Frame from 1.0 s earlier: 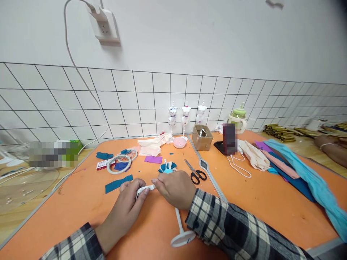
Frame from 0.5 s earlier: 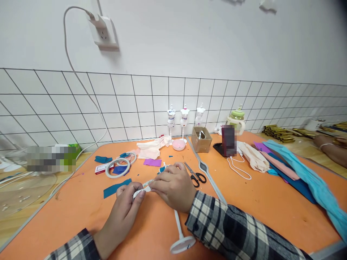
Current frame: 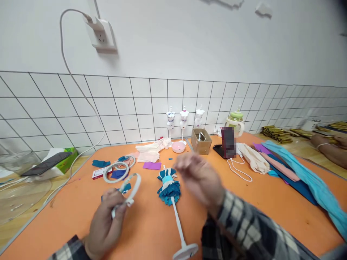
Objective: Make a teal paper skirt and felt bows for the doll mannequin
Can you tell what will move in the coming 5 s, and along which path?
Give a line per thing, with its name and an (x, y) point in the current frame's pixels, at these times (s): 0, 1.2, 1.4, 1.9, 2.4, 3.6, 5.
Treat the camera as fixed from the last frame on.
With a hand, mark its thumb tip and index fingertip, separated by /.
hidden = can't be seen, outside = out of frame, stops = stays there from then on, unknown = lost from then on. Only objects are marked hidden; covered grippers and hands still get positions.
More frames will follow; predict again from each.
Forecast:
doll mannequin in teal paper dress: (170, 194) (170, 187) (170, 183) (168, 179) (167, 185) (171, 190) (171, 185)
thin double-sided tape roll: (127, 194) (125, 185) stops
left hand: (122, 203)/(127, 206) (158, 177)/(169, 175) (159, 174)/(167, 170) (160, 174)/(163, 177) (160, 173)/(162, 176) (163, 181)/(166, 183) (163, 178)/(164, 181)
right hand: (185, 165)/(180, 172) (176, 168)/(173, 171) (174, 166)/(172, 169) (163, 168)/(165, 170) (163, 170)/(165, 172) (164, 180)/(163, 180) (167, 175)/(167, 175)

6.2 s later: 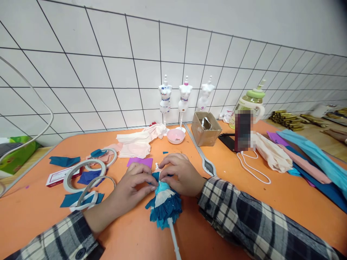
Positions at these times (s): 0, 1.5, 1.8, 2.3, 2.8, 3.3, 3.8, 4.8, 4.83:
doll mannequin in teal paper dress: (165, 204) (167, 215) (172, 207) (173, 207) (172, 204) (172, 203) (165, 189) (135, 210) (137, 207)
left hand: (154, 184)/(156, 187) (153, 195)/(162, 197) (154, 195)/(163, 198) (153, 194)/(163, 197) (154, 191)/(168, 188) (161, 186)/(168, 171) unknown
right hand: (162, 179)/(160, 181) (170, 202)/(165, 197) (175, 191)/(167, 185) (171, 235)/(178, 178) (174, 216)/(159, 197) (169, 213)/(157, 197) (173, 212)/(173, 203) (155, 228)/(154, 228) (155, 224)/(156, 224)

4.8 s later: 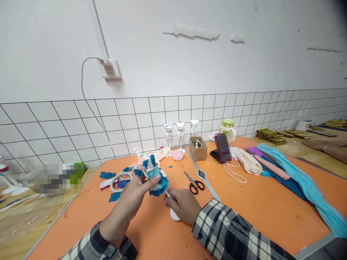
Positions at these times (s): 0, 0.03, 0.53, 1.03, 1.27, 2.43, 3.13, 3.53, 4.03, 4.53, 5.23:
doll mannequin in teal paper dress: (158, 182) (158, 181) (164, 186) (162, 188) (139, 177) (137, 185) (141, 190) (145, 190) (144, 185) (145, 176) (150, 173)
left hand: (159, 174)/(158, 173) (160, 174)/(159, 173) (162, 176)/(160, 179) (161, 174)/(158, 174) (153, 165)/(147, 161) (149, 170)/(146, 162) (153, 177)/(150, 167) (156, 173)/(151, 170) (152, 174)/(148, 170) (149, 170)/(144, 170) (156, 171)/(153, 163)
right hand: (166, 200)/(166, 202) (167, 199)/(167, 201) (163, 213)/(163, 207) (164, 215)/(163, 205) (165, 174)/(164, 166) (159, 163)/(160, 164) (152, 170)/(152, 162) (161, 163)/(159, 161) (154, 172)/(149, 166) (154, 166)/(152, 168) (160, 160)/(163, 161)

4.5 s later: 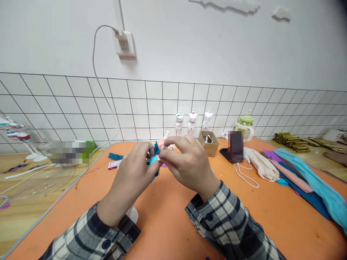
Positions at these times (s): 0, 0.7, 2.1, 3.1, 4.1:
doll mannequin in teal paper dress: (154, 163) (160, 162) (155, 179) (158, 179) (158, 185)
left hand: (158, 158)/(153, 157) (165, 160)/(163, 151) (163, 160)/(163, 141) unknown
right hand: (165, 154)/(162, 156) (172, 150)/(175, 150) (167, 152)/(172, 154) (168, 155)/(170, 156) (168, 157)/(169, 157)

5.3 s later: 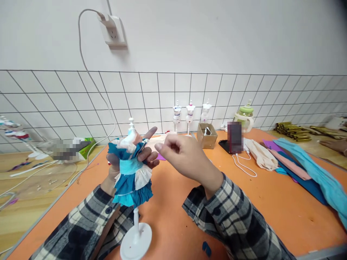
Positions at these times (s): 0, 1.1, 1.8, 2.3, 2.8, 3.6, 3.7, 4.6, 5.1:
doll mannequin in teal paper dress: hidden (153, 157) (162, 154) (162, 152) (163, 152) (161, 151) (161, 150) (170, 154) (171, 152)
right hand: (155, 151)/(165, 158) (150, 190)/(143, 197) (162, 182)/(162, 194) (164, 179)/(165, 192) (165, 178)/(165, 191) (169, 177)/(175, 188) (170, 177)/(175, 189) (168, 170)/(159, 179) (170, 169)/(162, 182)

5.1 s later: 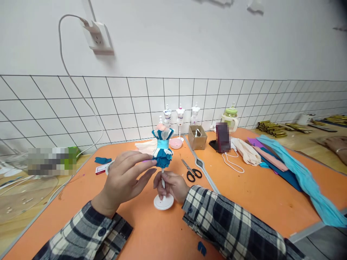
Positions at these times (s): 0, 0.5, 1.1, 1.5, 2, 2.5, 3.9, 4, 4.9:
doll mannequin in teal paper dress: (163, 155) (162, 157) (159, 163) (161, 160) (159, 161) (161, 161) (154, 164) (152, 162) (143, 164)
left hand: (149, 168)/(157, 163) (148, 162)/(147, 156) (154, 171)/(155, 146) (155, 162)/(152, 161) (151, 157)/(150, 161) (154, 160)/(151, 160) (152, 163)/(154, 144) (148, 157)/(152, 143) (146, 152)/(146, 149)
right hand: (163, 173)/(155, 187) (159, 172)/(154, 189) (156, 175)/(150, 193) (158, 172)/(149, 185) (157, 173)/(148, 186) (158, 173)/(150, 185) (150, 184)/(151, 189) (149, 185)/(149, 187) (153, 183)/(150, 182)

